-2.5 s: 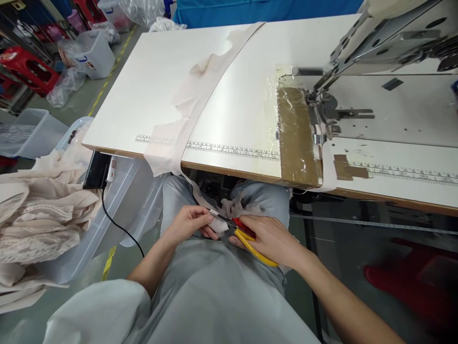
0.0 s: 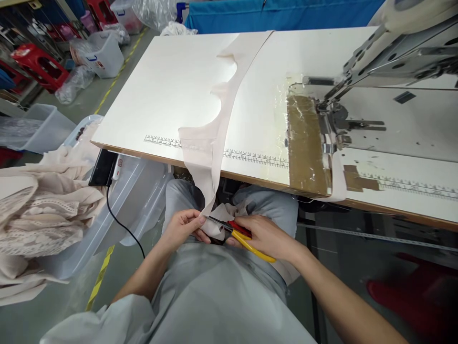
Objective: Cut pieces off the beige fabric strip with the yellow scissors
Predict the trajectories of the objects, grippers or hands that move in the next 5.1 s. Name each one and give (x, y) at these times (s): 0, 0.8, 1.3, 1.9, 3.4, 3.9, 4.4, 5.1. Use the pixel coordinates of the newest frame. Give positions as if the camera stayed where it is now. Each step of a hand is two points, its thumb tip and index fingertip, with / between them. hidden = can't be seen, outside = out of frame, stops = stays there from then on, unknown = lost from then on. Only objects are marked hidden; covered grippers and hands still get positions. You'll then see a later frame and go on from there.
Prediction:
yellow-handled scissors: (240, 235) (248, 242) (286, 258) (259, 245) (287, 247) hidden hidden (257, 239)
beige fabric strip: (213, 134) (221, 120) (218, 121) (206, 123) (205, 105) (204, 125) (242, 130) (246, 132)
left hand: (208, 216)/(208, 224) (209, 215)/(212, 209) (194, 205)/(195, 211) (227, 218)/(224, 224) (225, 145)/(226, 138) (214, 97)/(212, 103) (219, 221)/(214, 222) (222, 214)/(218, 220)
right hand: (225, 238)/(247, 237) (232, 238)/(249, 243) (266, 248)/(272, 259) (242, 247)/(256, 251) (262, 234)/(262, 236) unknown

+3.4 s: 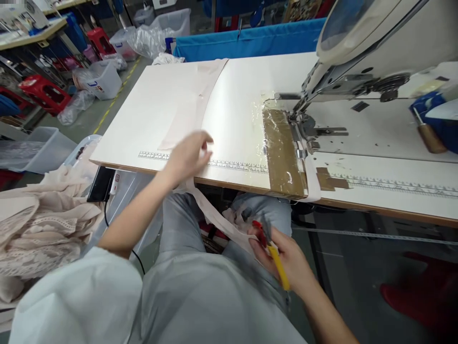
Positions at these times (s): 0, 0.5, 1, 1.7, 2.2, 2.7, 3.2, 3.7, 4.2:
yellow-handled scissors: (273, 248) hidden hidden (246, 243) (243, 244) (241, 243) (249, 250) (292, 264) (264, 256)
beige fabric strip: (190, 124) (194, 140) (221, 145) (225, 146) (226, 144) (227, 144) (234, 137) (217, 125) (198, 130)
left hand: (209, 157)/(211, 151) (198, 117)/(198, 121) (209, 227)/(206, 230) (212, 221)/(210, 227) (212, 220)/(209, 228) (210, 220)/(208, 229) (204, 203)/(202, 194) (170, 213)/(172, 213) (216, 222)/(213, 227)

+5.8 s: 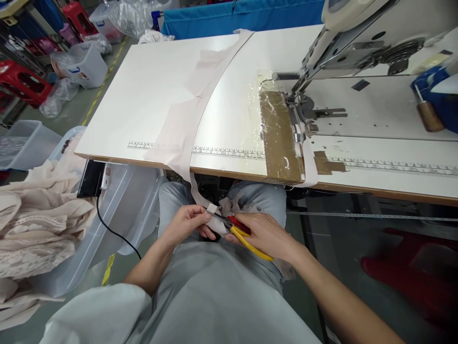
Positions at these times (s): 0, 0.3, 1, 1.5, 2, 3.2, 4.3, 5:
yellow-handled scissors: (238, 230) (243, 228) (287, 255) (323, 277) (239, 234) (239, 235) (251, 238) (242, 237)
beige fabric strip: (188, 119) (188, 119) (197, 145) (204, 139) (206, 137) (214, 117) (189, 121) (186, 123)
left hand: (214, 213)/(210, 222) (221, 214)/(216, 220) (198, 104)/(196, 116) (199, 213)/(198, 216) (201, 219)/(203, 225) (191, 198)/(188, 188) (209, 217)/(208, 224) (207, 214)/(206, 226)

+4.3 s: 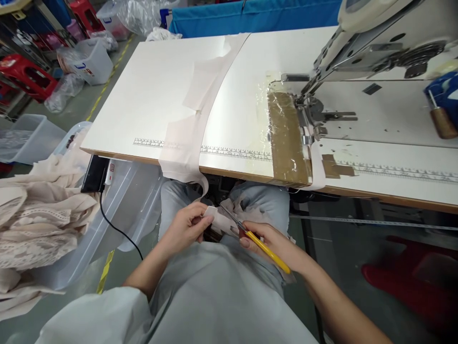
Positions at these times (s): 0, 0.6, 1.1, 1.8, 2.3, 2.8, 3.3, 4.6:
yellow-handled scissors: (255, 239) (246, 238) (239, 234) (269, 235) (275, 250) (281, 265) (237, 234) (236, 234)
beige fabric strip: (197, 119) (194, 121) (194, 121) (195, 120) (195, 144) (209, 134) (212, 134) (223, 114)
left hand: (214, 217)/(212, 224) (211, 213)/(210, 225) (212, 215)/(209, 227) (211, 164)/(208, 157) (194, 128)/(194, 134) (205, 215)/(205, 219) (202, 215)/(203, 222) (192, 200)/(191, 192)
right hand: (235, 239)/(248, 243) (227, 239)/(249, 240) (224, 236)/(244, 237) (248, 224)/(253, 226) unknown

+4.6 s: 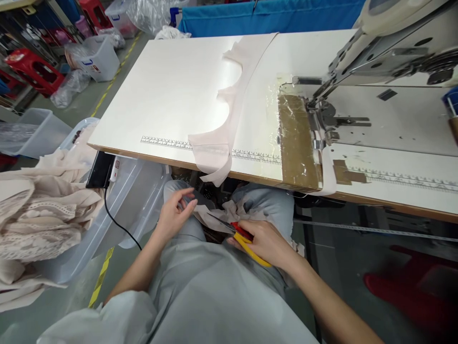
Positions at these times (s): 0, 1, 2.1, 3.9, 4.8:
yellow-handled scissors: (241, 236) (258, 243) (245, 238) hidden (238, 234)
beige fabric strip: (233, 115) (203, 124) (201, 125) (215, 132) (216, 137)
left hand: (198, 200)/(197, 192) (215, 215)/(211, 220) (214, 211)/(211, 222) (210, 214)/(205, 218) (208, 218)/(206, 225)
right hand: (226, 236)/(247, 240) (238, 240)/(252, 247) (228, 237)/(249, 242) unknown

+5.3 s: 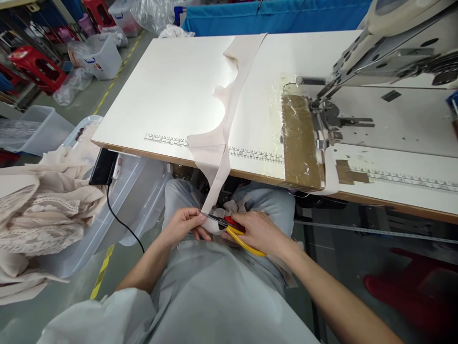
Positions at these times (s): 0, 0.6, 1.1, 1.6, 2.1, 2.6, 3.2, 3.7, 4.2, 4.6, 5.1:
yellow-handled scissors: (233, 230) (261, 246) (260, 244) (252, 236) (249, 235) (245, 234) (259, 233) (275, 246) (293, 260) (247, 226) (237, 224)
beige fabric strip: (220, 134) (226, 122) (199, 119) (200, 118) (202, 117) (201, 118) (201, 119) (190, 141) (218, 130) stops
left hand: (210, 216)/(205, 224) (205, 185)/(205, 188) (207, 218)/(212, 215) (219, 210)/(216, 217) (217, 210)/(212, 218) (218, 210)/(211, 219) (234, 200)/(229, 201) (207, 115)/(206, 120) (212, 207)/(209, 211) (207, 207)/(207, 214) (205, 206)/(205, 215)
right hand: (221, 232)/(239, 233) (243, 243)/(261, 250) (241, 240)/(255, 246) (235, 235)/(250, 239) (232, 237)/(251, 238) (229, 234)/(249, 238) (239, 224)/(245, 229) unknown

